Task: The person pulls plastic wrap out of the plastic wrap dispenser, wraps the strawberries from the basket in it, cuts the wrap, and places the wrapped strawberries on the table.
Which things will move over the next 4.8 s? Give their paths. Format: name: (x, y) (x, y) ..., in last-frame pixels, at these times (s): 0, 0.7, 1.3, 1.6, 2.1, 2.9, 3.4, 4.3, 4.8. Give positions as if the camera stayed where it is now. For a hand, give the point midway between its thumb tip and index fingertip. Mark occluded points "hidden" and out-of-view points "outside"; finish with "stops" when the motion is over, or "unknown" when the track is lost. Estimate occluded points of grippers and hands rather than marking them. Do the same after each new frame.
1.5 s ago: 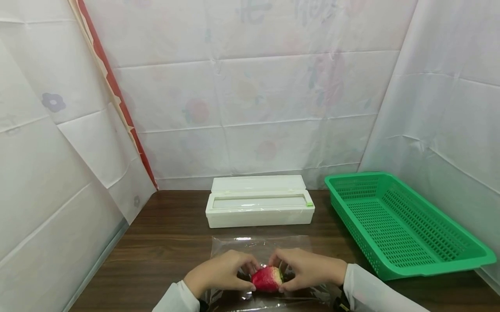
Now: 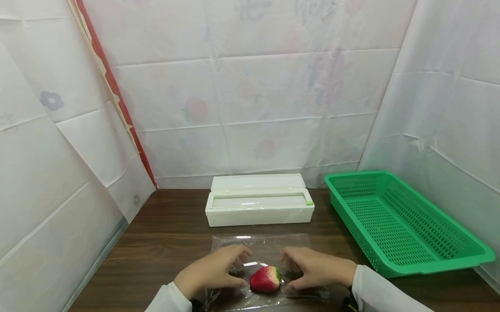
clear plastic wrap sheet: (263, 272) (263, 269) (263, 260) (262, 257) (263, 256) (262, 255) (262, 254) (262, 251) (262, 250)
left hand: (242, 272) (229, 306) (228, 298) (229, 289) (231, 283) (262, 292) (259, 282) (259, 276) (259, 271)
right hand: (277, 277) (293, 299) (294, 291) (291, 284) (282, 270) (278, 276) (279, 275) (273, 277) (269, 275)

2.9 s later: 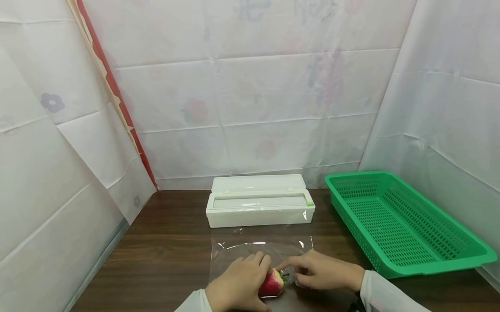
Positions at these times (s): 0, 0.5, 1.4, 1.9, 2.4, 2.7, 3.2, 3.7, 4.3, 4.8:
red strawberry: (270, 283) (268, 280) (267, 275) (267, 273) (266, 273) (266, 270) (269, 267) (268, 265) stops
clear plastic wrap sheet: (263, 256) (262, 255) (262, 252) (263, 251) (262, 250) (262, 248) (264, 246) (264, 244) stops
left hand: (263, 293) (260, 283) (260, 277) (260, 272) (247, 270) (243, 263) (259, 273) (257, 269) stops
right hand: (279, 277) (280, 276) (274, 278) (269, 276) (270, 274) (269, 269) (269, 263) (270, 262) (282, 258) (265, 262)

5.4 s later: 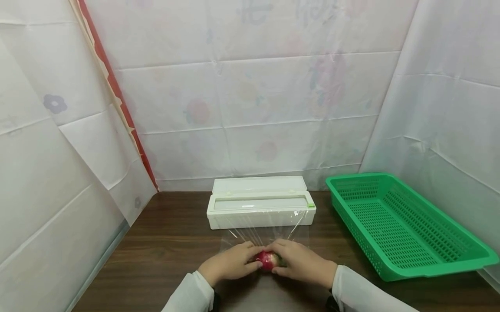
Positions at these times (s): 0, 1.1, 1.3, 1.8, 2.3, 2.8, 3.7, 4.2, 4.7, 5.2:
red strawberry: (266, 260) (263, 251) (263, 251) (263, 248) (263, 245) (264, 242) (262, 239) stops
left hand: (258, 259) (249, 255) (248, 255) (254, 248) (255, 246) (256, 240) (255, 234) (255, 233) (251, 233) (242, 238)
right hand: (262, 262) (259, 253) (259, 253) (257, 248) (257, 243) (261, 241) (261, 236) stops

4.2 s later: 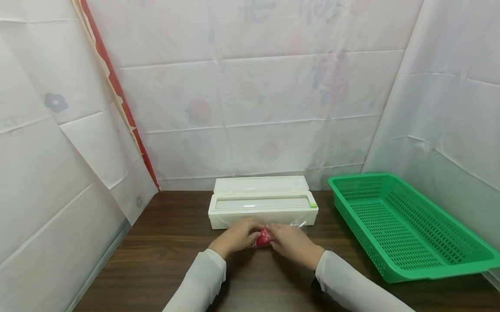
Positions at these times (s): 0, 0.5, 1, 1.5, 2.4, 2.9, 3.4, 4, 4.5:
left hand: (257, 233) (253, 233) (243, 238) (237, 241) (250, 246) (225, 209) (205, 202) (208, 206) (208, 206)
right hand: (262, 236) (262, 236) (263, 237) (263, 237) (263, 235) (262, 235) (261, 232) (262, 232) (269, 221)

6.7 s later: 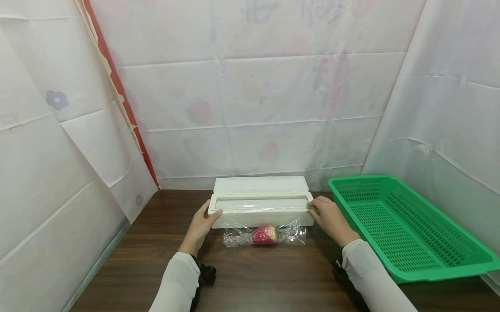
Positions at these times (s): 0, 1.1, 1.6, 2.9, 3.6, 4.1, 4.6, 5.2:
small green slide cutter: (309, 205) (302, 206) (301, 206) (299, 207) (296, 206) (294, 207) stops
right hand: (302, 210) (297, 209) (296, 209) (289, 210) (288, 210) (287, 210) stops

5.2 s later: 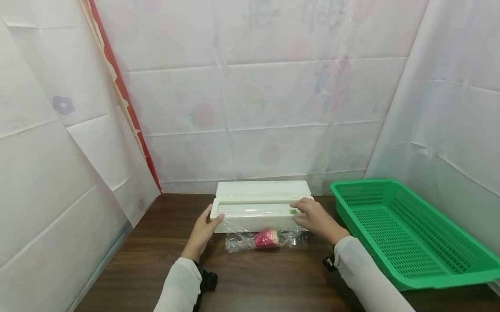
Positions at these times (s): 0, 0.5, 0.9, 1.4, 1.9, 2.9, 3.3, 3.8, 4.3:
small green slide cutter: (294, 211) (293, 211) (292, 211) (289, 211) (286, 211) (284, 211) stops
right hand: (285, 213) (283, 215) (282, 215) (280, 214) (279, 214) (275, 213) stops

